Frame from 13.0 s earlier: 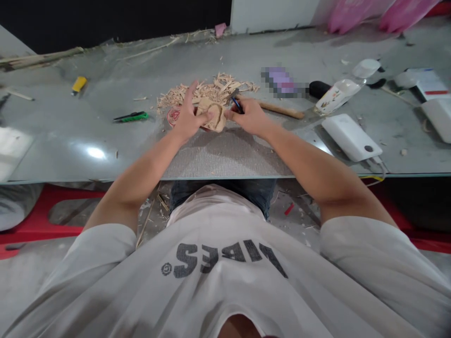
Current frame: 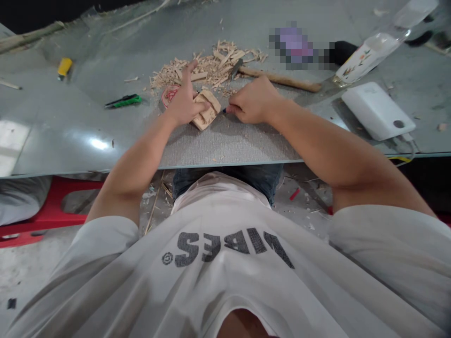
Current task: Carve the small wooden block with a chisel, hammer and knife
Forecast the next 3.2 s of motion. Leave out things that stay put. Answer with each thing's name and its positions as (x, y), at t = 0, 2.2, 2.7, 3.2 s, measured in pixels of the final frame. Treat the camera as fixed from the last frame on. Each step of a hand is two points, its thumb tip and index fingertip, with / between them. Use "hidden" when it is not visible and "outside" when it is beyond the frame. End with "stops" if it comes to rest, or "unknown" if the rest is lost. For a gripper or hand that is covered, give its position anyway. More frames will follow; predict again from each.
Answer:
right hand: (224, 110)/(239, 113) (233, 106)/(228, 102) (232, 106)/(228, 103) (236, 111)/(229, 108)

